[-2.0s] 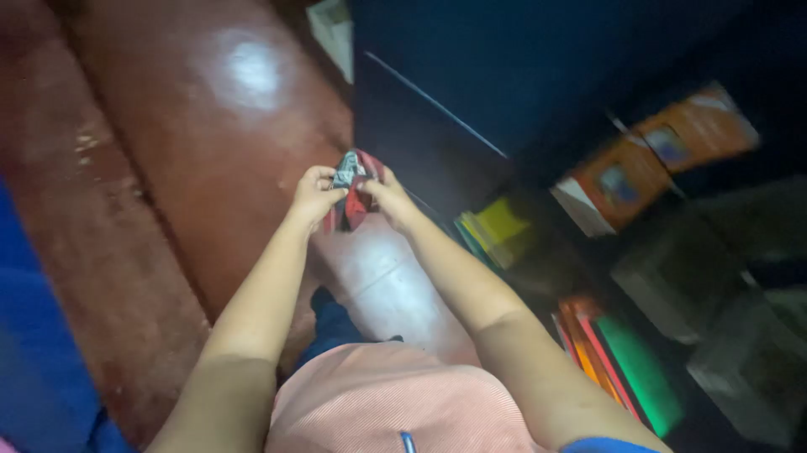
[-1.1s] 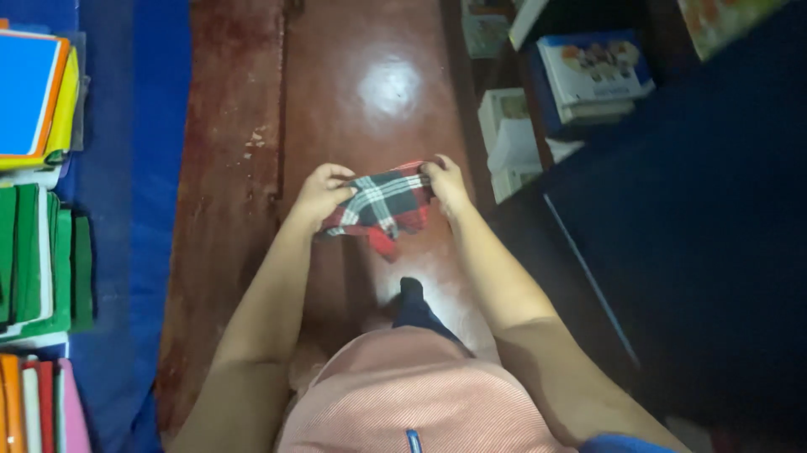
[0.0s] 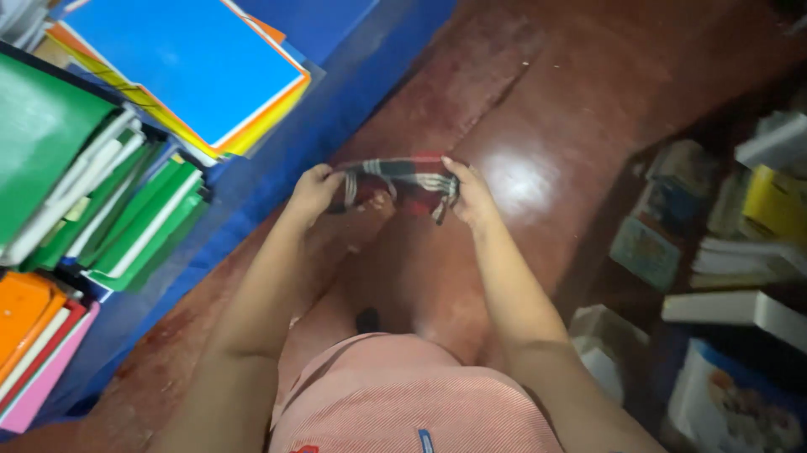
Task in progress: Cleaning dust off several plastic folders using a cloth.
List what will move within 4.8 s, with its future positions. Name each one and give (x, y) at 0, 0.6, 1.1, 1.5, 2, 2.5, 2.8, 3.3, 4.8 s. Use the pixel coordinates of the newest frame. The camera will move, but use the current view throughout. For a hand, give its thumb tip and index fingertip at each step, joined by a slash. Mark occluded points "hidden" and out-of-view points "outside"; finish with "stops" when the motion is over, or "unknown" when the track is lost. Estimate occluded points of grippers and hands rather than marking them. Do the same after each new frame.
red plaid cloth: (395, 180) (328, 104) (261, 18) (248, 110) outside (162, 30) (250, 38) (226, 27) (264, 32)
left hand: (343, 176)/(338, 174) (328, 93)/(317, 87) (243, 111)/(229, 97) (267, 146)/(212, 127) (269, 134)/(210, 119) (278, 135)/(218, 118) (272, 135)/(215, 114) (273, 134)/(211, 108) (285, 121)/(258, 82)
right hand: (446, 162)/(447, 162) (330, 108)/(332, 79) (286, 33)/outside (247, 129)/(251, 125) (164, 21)/outside (170, 60)/(144, 39) (263, 69)/(231, 40) (234, 69)/(201, 29) (286, 60)/(256, 43)

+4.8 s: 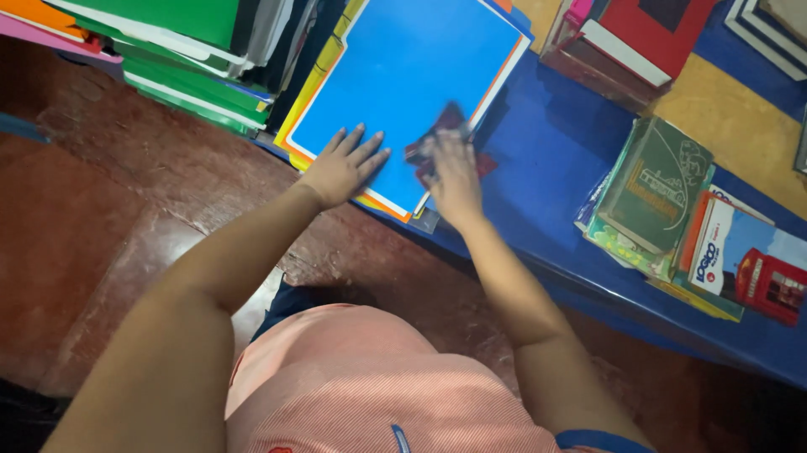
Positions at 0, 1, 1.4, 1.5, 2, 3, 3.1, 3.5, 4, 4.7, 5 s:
red plaid cloth: (448, 147) (502, 142) (469, 142) (442, 160) (502, 24) (500, 181) (488, 187) (444, 211) (593, 208) (592, 191) (570, 199)
blue plastic folder: (406, 94) (425, 112) (401, 105) (400, 88) (375, 106) (383, 144) (396, 156) (439, 122) (535, 200) (539, 171) (536, 168)
left hand: (361, 187)/(389, 151) (334, 174)/(317, 153) (340, 162)/(302, 131) (335, 160)/(296, 131) (296, 170)/(261, 134) (293, 184)/(279, 148) (307, 187)/(287, 153) (356, 166)/(325, 128) (503, 257)/(453, 210) (475, 222)/(461, 210) (483, 227)/(438, 224)
right hand: (426, 176)/(429, 142) (496, 136)/(512, 136) (470, 126)/(463, 149) (467, 146)/(441, 138) (462, 92)/(442, 74) (521, 161)/(506, 148) (512, 154)/(495, 141) (466, 189)/(444, 183) (581, 218)/(597, 210) (582, 208)/(613, 192) (587, 195)/(592, 186)

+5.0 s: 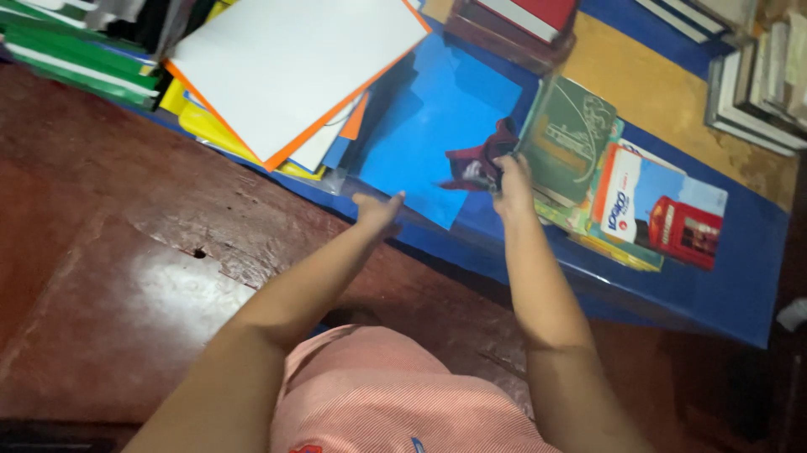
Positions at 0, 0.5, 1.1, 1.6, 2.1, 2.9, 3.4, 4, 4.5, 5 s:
red plaid cloth: (482, 161) (415, 25) (320, 53) (272, 50) (386, 67) (382, 38) (271, 114) (406, 96) (414, 119) (454, 121)
white plastic folder: (293, 65) (293, 65) (293, 65) (293, 65) (293, 65) (263, 84) (276, 79) (314, 82) (354, 71) (449, 64)
left hand: (401, 195)/(361, 198) (273, 145)/(240, 92) (287, 188)/(261, 128) (276, 190)/(260, 128) (276, 186)/(269, 136) (217, 198)/(194, 171) (216, 161)/(193, 143) (242, 148)/(229, 135) (278, 147)/(258, 126) (347, 155)/(332, 135)
right hand: (496, 155)/(501, 147) (412, 36)/outside (285, 64)/(288, 49) (237, 80)/(229, 56) (364, 93)/(369, 64) (357, 55)/(363, 25) (258, 144)/(226, 102) (416, 90)/(405, 75) (417, 112)/(394, 102) (400, 93)/(376, 86)

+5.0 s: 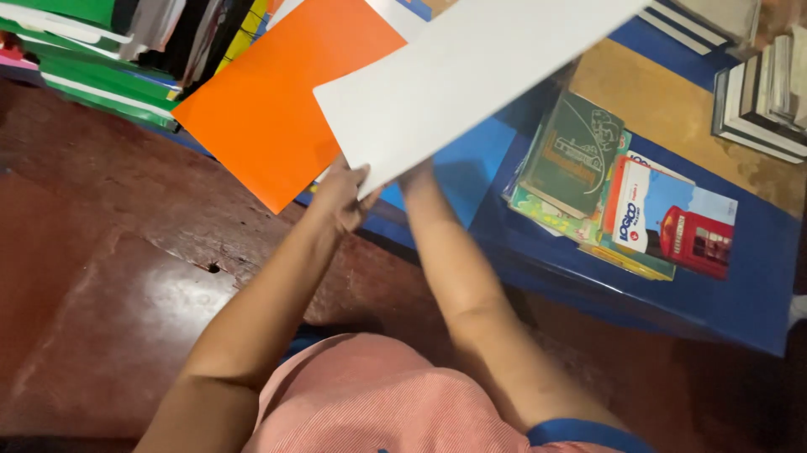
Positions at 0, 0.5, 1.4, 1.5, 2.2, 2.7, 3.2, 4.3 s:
red plaid cloth: (467, 131) (503, 132) (472, 193) (483, 196) (484, 177) (476, 184) (471, 187) (295, 110)
white plastic folder: (460, 76) (396, 114) (426, 119) (441, 134) (445, 142) stops
left hand: (363, 165)/(347, 147) (324, 174)/(296, 140) (385, 192)/(351, 153) (410, 218)/(378, 174) (424, 216)/(396, 199) (430, 220)/(409, 211) (420, 220)/(400, 211) (256, 174)/(254, 177)
right hand: (414, 105)/(390, 98) (511, 127)/(489, 121) (485, 171)/(486, 166) (483, 177)/(494, 173) (482, 190)/(492, 176) (479, 201)/(488, 183) (474, 204)/(482, 187) (293, 131)/(296, 106)

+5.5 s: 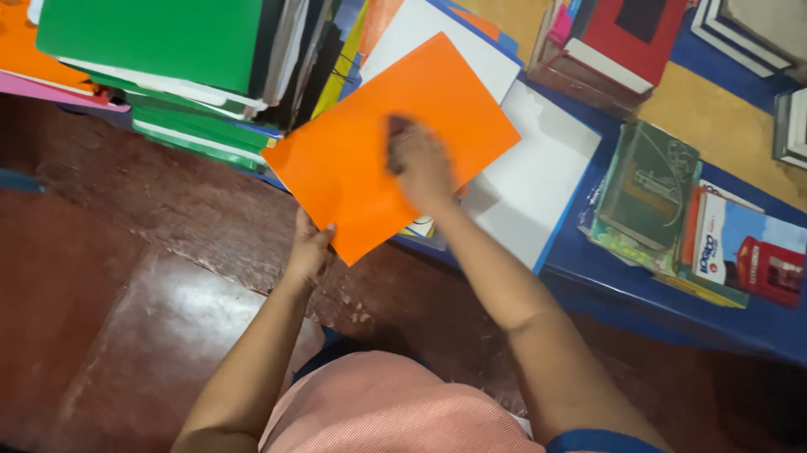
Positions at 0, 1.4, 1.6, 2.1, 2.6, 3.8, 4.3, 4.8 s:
red plaid cloth: (402, 142) (584, 228) (579, 190) (524, 234) hidden (606, 189) (576, 190) (568, 190)
orange plastic folder: (391, 147) (488, 172) (502, 171) (480, 147) (496, 161) (536, 172) (531, 174) (523, 176)
left hand: (333, 224)/(313, 197) (413, 246)/(391, 217) (429, 246)/(405, 214) (429, 228)/(403, 202) (436, 244)/(410, 217) (496, 244)/(471, 219) (500, 253)/(485, 241) (496, 256)/(485, 249)
right hand: (402, 162)/(394, 158) (601, 228)/(600, 203) (597, 189)/(588, 176) (536, 222)/(536, 223) (571, 145)/(555, 134) (601, 192)/(610, 186) (566, 195)/(580, 186) (558, 198)/(582, 194)

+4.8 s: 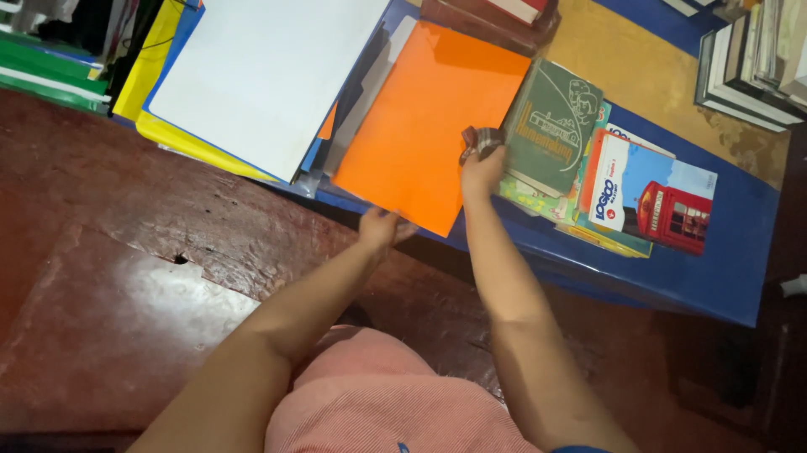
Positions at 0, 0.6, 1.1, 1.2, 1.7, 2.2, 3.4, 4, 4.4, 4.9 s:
red plaid cloth: (482, 142) (459, 140) (453, 169) (451, 169) (434, 123) (266, 123) (301, 94) outside (326, 49) (315, 144)
orange plastic folder: (431, 126) (413, 116) stops
left hand: (396, 209)/(390, 204) (364, 198)/(356, 198) (370, 205)/(364, 203) (368, 203)/(363, 201) (330, 207)/(326, 195) (244, 176)/(199, 96) (225, 168)/(211, 106) (243, 166)/(243, 98) (240, 171)/(242, 98) (260, 197)/(243, 111)
right hand: (472, 151)/(497, 146) (452, 153)/(465, 151) (450, 182)/(458, 177) (445, 183)/(455, 177) (439, 113)/(446, 106) (217, 167)/(244, 112) (272, 128)/(268, 81) (274, 9)/outside (283, 63)/(300, 28) (297, 168)/(301, 133)

